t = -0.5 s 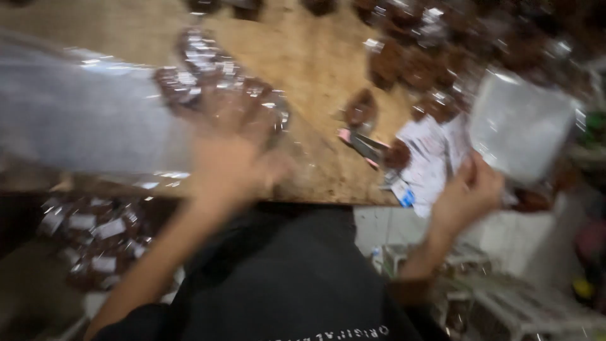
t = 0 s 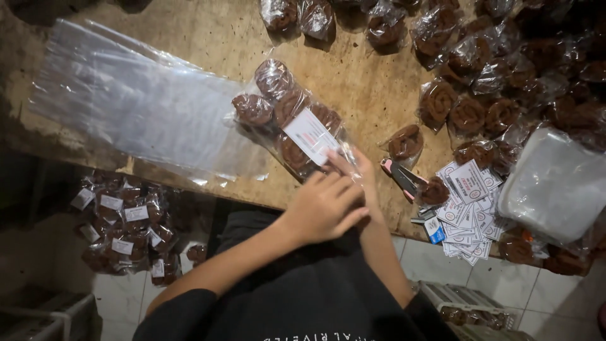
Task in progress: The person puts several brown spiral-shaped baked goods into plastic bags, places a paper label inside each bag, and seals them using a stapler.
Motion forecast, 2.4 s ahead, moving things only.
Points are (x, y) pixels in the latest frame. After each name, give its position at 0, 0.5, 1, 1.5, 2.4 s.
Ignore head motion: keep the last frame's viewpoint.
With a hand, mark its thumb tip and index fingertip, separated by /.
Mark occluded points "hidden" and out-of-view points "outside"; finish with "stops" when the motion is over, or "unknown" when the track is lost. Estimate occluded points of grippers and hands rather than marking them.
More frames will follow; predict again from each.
clear plastic bag of brown spiral pastries: (292, 118) (282, 118) (308, 158) (328, 172) (317, 170)
white printed paper label: (311, 135) (305, 120) (303, 170) (307, 171) (313, 172)
left hand: (362, 202)/(358, 189) (312, 150)/(334, 113) (316, 117)/(318, 124) (339, 182)/(336, 148) (327, 117)/(317, 106)
right hand: (341, 147)/(335, 157) (362, 139)/(358, 134) (317, 153)/(343, 115) (339, 162)/(347, 138) (329, 120)/(325, 141)

